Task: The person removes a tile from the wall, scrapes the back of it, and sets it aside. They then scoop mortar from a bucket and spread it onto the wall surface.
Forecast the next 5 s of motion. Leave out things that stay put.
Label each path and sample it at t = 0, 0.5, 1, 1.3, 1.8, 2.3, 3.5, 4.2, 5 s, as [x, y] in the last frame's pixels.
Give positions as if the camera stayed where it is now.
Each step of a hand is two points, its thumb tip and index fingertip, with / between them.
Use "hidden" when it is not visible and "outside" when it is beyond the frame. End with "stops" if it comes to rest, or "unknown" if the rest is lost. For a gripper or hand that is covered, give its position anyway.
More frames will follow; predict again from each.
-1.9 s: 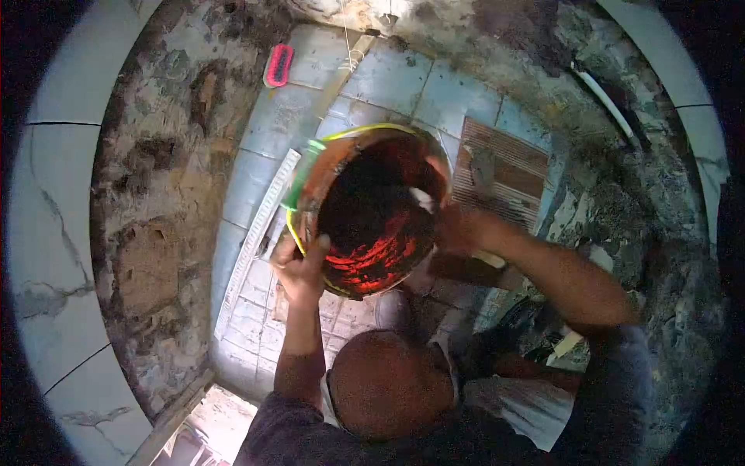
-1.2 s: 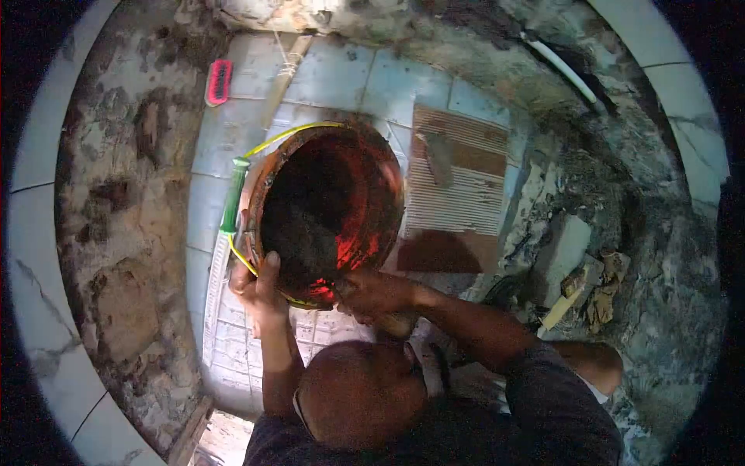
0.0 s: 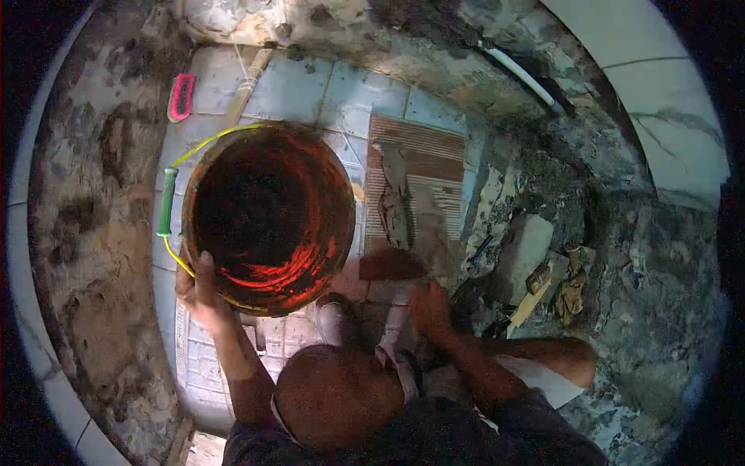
orange bucket with yellow and green handle: [269, 218] [269, 224] [270, 230] [275, 228] [276, 231] [283, 230] [309, 229] [265, 210] [278, 206]
metal trowel with wooden handle: [425, 247] [337, 212] [305, 203] [288, 231] [302, 228] [316, 231] [282, 243] [436, 240] [436, 211]
left hand: [205, 255]/[197, 235] [219, 256]/[201, 235] [214, 262]/[203, 243] [207, 255]/[197, 232] [213, 260]/[205, 246] [242, 272]/[227, 251] [225, 326]/[203, 325] [211, 281]/[182, 258] [224, 260]/[203, 248]
right hand: [410, 289]/[422, 288] [393, 261]/[402, 244] [341, 253]/[340, 241] [307, 273]/[307, 262] [329, 263]/[333, 254] [347, 249]/[345, 238] [317, 303]/[308, 292] [433, 317]/[433, 318] [436, 275]/[448, 270]

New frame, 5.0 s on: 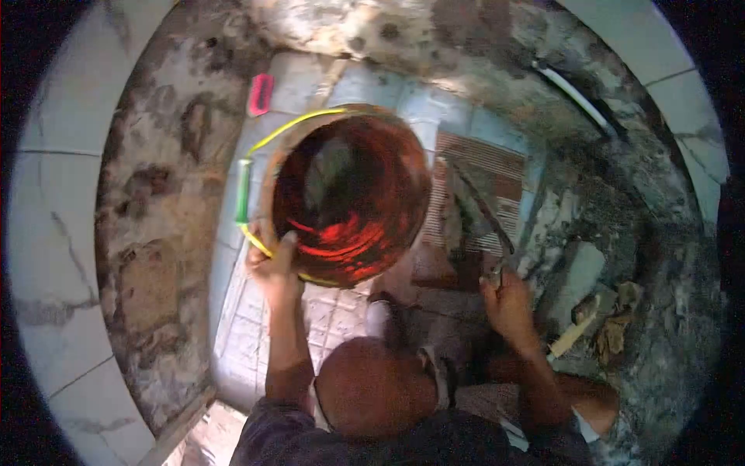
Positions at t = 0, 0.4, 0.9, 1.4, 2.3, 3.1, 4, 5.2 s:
orange bucket with yellow and green handle: [346, 196] [335, 206] [332, 208] [331, 199] [320, 192] [343, 192] [340, 185] [349, 188]
metal trowel with wooden handle: [489, 221] [351, 203] [356, 205] [393, 227] [366, 239] [443, 140] [442, 205] [380, 212]
left hand: [290, 234]/[272, 222] [266, 230]/[261, 216] [245, 234]/[256, 225] [269, 203]/[267, 192] [256, 189]/[259, 180] [308, 167]/[302, 158] [334, 142]/[328, 133] [322, 175]/[311, 154]
right hand: [482, 282]/[494, 280] [357, 250]/[362, 243] [393, 273]/[384, 231] [417, 277]/[420, 263] [403, 287]/[400, 292] [492, 183]/[506, 165] [472, 219]/[487, 207] [404, 223]/[406, 217]

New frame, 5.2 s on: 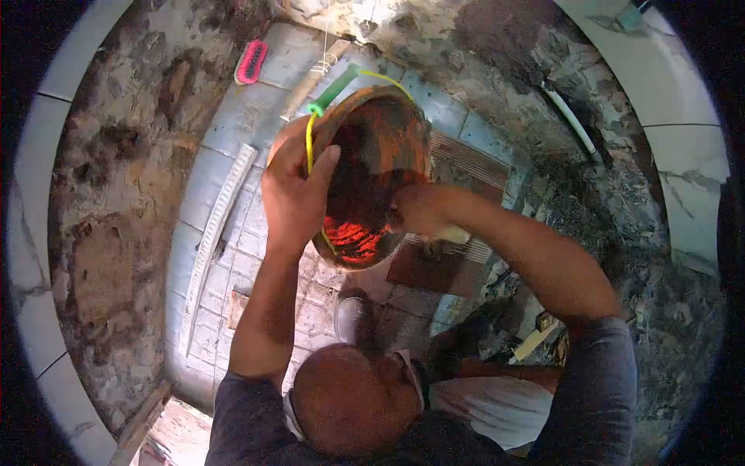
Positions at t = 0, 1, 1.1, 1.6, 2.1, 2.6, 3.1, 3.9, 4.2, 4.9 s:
orange bucket with yellow and green handle: [359, 175] [338, 202] [335, 196] [342, 168] [352, 190] [331, 181] [339, 168] [344, 181] [348, 176] [329, 176]
metal trowel with wooden handle: [375, 205] [333, 221] [353, 210] [330, 152] [364, 146] [364, 185] [334, 153] [330, 229] [320, 189] [355, 203]
left hand: [330, 155]/[321, 129] [258, 224]/[258, 205] [243, 217]/[250, 192] [246, 152]/[262, 149] [259, 172]/[275, 171] [231, 171]/[246, 176] [247, 152]/[258, 158] [253, 155]/[267, 151] [254, 154]/[267, 152] [228, 161]/[248, 158]
right hand: [401, 220]/[401, 213] [354, 281]/[348, 269] [369, 275]/[363, 258] [348, 229]/[349, 216] [387, 233]/[385, 221] [400, 249]/[388, 227] [354, 274]/[343, 247] [362, 294]/[363, 275] [339, 265]/[341, 237] [372, 269]/[366, 254]

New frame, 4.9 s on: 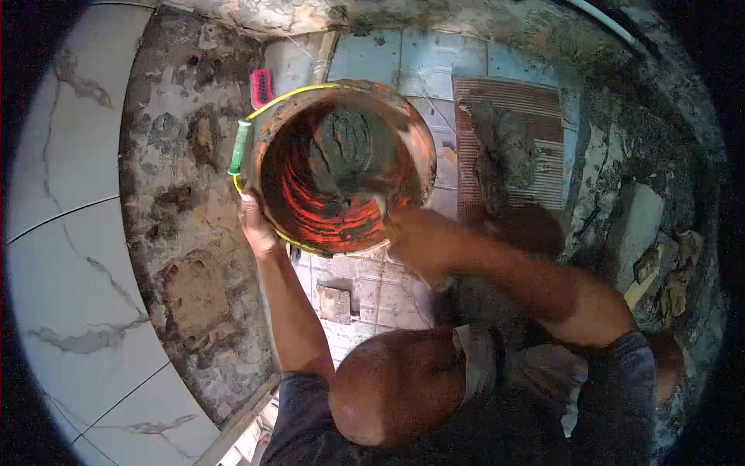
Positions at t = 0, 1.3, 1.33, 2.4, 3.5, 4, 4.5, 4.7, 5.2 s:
orange bucket with yellow and green handle: [342, 168] [344, 166] [344, 166] [354, 170] [364, 161] [373, 155] [368, 161] [373, 166] [368, 163]
metal trowel with wooden handle: [367, 186] [316, 156] [316, 158] [346, 187] [372, 122] [353, 154] [388, 175] [389, 143] [397, 165]
left hand: [244, 191]/[264, 180] [263, 182]/[269, 177] [265, 180]/[270, 177] [292, 167]/[296, 158] [307, 165]/[306, 142] [304, 161]/[306, 140] [310, 166]/[311, 147] [315, 170]/[316, 152] [315, 175]/[317, 153]
right hand: [398, 247]/[395, 232] [377, 207]/[363, 180] [374, 207]/[363, 187] [400, 195]/[395, 182] [391, 191]/[392, 168] [372, 198]/[364, 181] [417, 202]/[419, 178] [416, 197]/[417, 178] [420, 211]/[421, 173]

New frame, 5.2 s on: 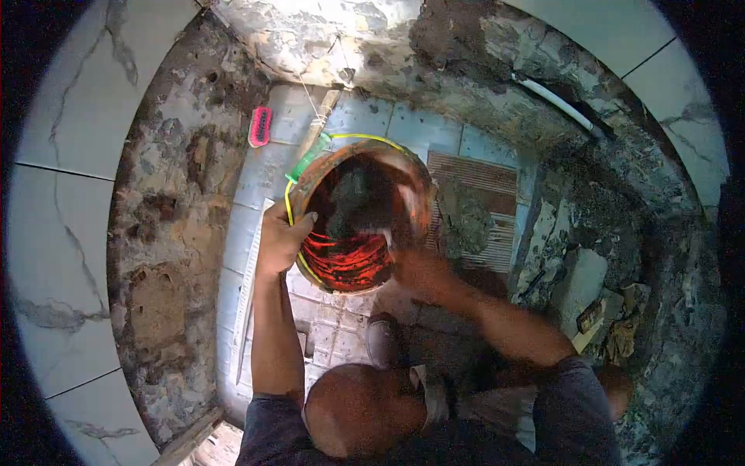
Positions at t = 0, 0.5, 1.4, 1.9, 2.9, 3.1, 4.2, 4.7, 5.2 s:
orange bucket with yellow and green handle: [360, 216] [370, 221] [373, 228] [341, 180] [330, 194] [324, 194] [328, 215] [321, 214] [315, 199]
metal trowel with wooden handle: [378, 221] [382, 210] [384, 219] [377, 170] [315, 218] [340, 218] [371, 190] [323, 207] [353, 179]
left hand: [315, 217]/[319, 199] [323, 226]/[323, 206] [327, 247]/[328, 229] [271, 225]/[269, 214] [232, 268]/[219, 230] [251, 242]/[241, 225] [269, 250]/[265, 231] [260, 258]/[256, 239] [258, 243]/[252, 226]
right hand: [391, 262]/[396, 231] [391, 257]/[394, 234] [389, 258]/[389, 248] [391, 224]/[388, 198] [350, 251]/[339, 260] [390, 282]/[376, 281] [401, 252]/[399, 230] [372, 257]/[364, 228] [393, 235]/[380, 202]

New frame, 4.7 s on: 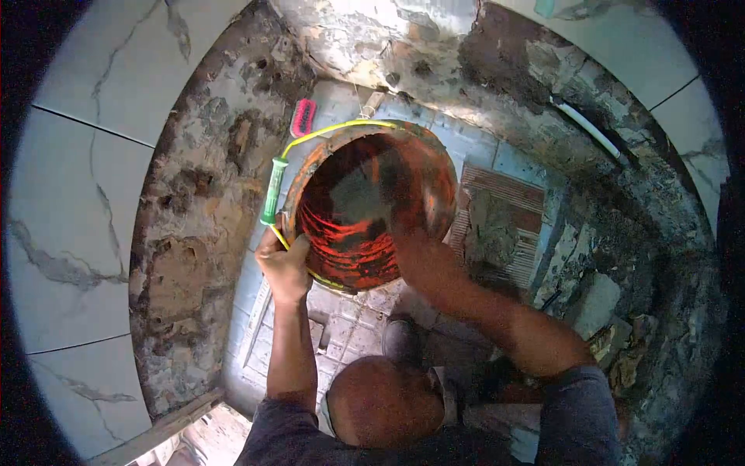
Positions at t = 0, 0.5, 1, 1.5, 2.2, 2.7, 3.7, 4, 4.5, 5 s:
orange bucket with yellow and green handle: [367, 205] [368, 192] [360, 173] [361, 161] [355, 135] [351, 184] [336, 242] stops
metal trowel with wooden handle: [367, 200] [398, 178] [385, 190] [390, 179] [400, 205] [410, 199] [491, 260] [508, 259] [503, 231] [510, 231]
left hand: [301, 239]/[301, 220] [303, 224]/[300, 207] [292, 220]/[285, 204] [291, 221]/[285, 217] [238, 227]/[204, 186] [287, 217]/[276, 199] [284, 275]/[280, 266] [268, 288]/[267, 285] [422, 316]/[425, 302] [439, 312]/[445, 292]
right hand: [407, 253]/[403, 225] [429, 235]/[420, 202] [417, 248]/[416, 211] [413, 230]/[419, 200] [414, 208]/[400, 222] [462, 281]/[442, 272] [531, 281]/[539, 270] [536, 277]/[544, 269] [532, 254]/[544, 248] [544, 253]/[550, 248]

